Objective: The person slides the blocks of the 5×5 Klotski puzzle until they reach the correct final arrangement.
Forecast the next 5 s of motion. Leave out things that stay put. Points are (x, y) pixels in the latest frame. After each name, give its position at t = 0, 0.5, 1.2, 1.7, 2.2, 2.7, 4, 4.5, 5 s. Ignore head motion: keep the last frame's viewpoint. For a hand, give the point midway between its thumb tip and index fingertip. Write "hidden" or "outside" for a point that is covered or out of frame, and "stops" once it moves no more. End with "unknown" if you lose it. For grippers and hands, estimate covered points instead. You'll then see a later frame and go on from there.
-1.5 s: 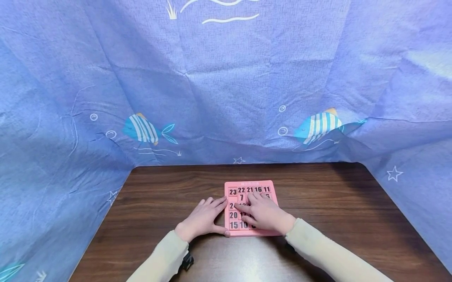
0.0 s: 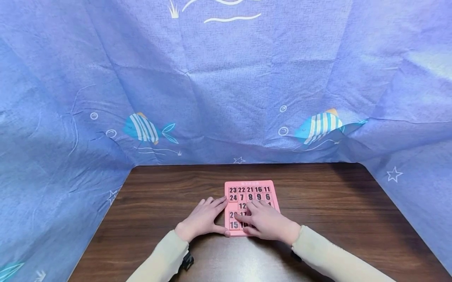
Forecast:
pink tile 15: (234, 225) (234, 225) (234, 225) (234, 225) (233, 219) (234, 215) stops
pink tile 10: (244, 225) (244, 225) (244, 225) (244, 225) (244, 225) (244, 225) (235, 225) stops
right hand: (239, 225) (239, 216) (240, 218) (241, 234) (240, 228) (241, 224) (240, 233) (260, 232) (253, 234)

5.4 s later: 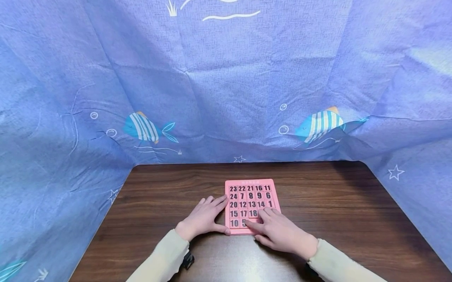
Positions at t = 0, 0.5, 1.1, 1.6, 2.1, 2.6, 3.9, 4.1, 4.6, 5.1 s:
pink tile 4: hidden (264, 222) (258, 223) (254, 223) stops
pink tile 3: hidden hidden hidden hidden (274, 223) (271, 223) (264, 222) stops
pink tile 2: hidden (272, 213) (272, 213) (272, 213) (272, 213) (272, 213) (272, 215) (273, 219) stops
right hand: (250, 233) (266, 230) (263, 231) (260, 232) (280, 230) (280, 232) (274, 223) (275, 228) (276, 227) (274, 212)

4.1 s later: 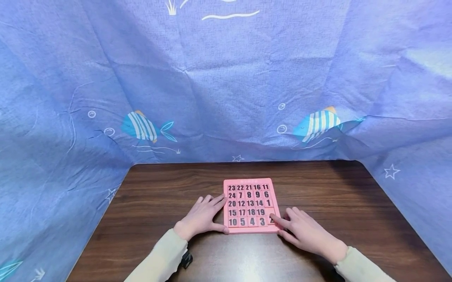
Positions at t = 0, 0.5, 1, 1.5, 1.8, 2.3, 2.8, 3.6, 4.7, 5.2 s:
pink tile 1: (268, 203) (268, 203) (268, 203) (269, 207) (270, 212) stops
right hand: (274, 226) (274, 225) (273, 211) (273, 215) (275, 220) (275, 210) (273, 202) (273, 209) (270, 196) (272, 203)

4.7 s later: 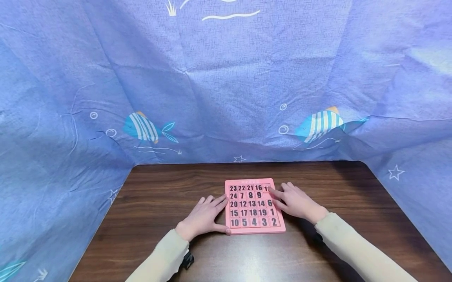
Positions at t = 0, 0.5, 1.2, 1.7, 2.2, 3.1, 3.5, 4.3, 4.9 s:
right hand: (272, 197) (274, 204) (261, 197) (271, 196) (256, 196) (261, 196) (250, 195) (253, 195) (237, 197)

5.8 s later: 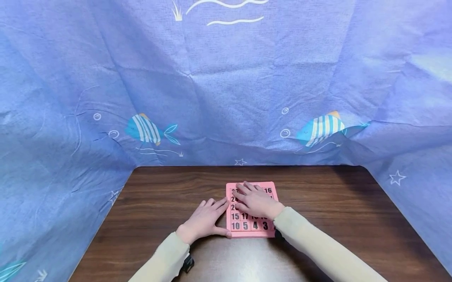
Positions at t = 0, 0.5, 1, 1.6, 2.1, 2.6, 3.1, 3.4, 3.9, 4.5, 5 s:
right hand: (234, 200) (244, 199) (237, 210) (237, 203) (240, 213) (241, 211) (239, 209) (241, 223) (241, 222) (239, 214) (242, 233)

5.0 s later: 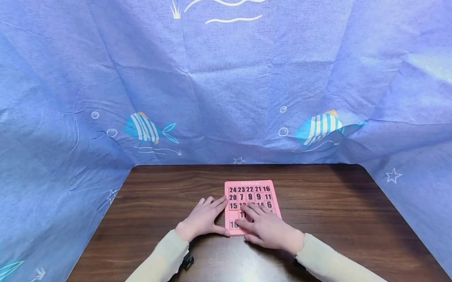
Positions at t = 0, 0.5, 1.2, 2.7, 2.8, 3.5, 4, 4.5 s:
pink tile 10: (234, 224) (233, 219) (234, 214) stops
pink tile 5: hidden hidden (244, 224) (234, 224) stops
pink tile 4: hidden hidden hidden (253, 224) (253, 224) (244, 223) stops
right hand: (240, 231) (240, 229) (247, 230) (260, 233) (258, 234) (252, 234) (270, 232) (260, 233)

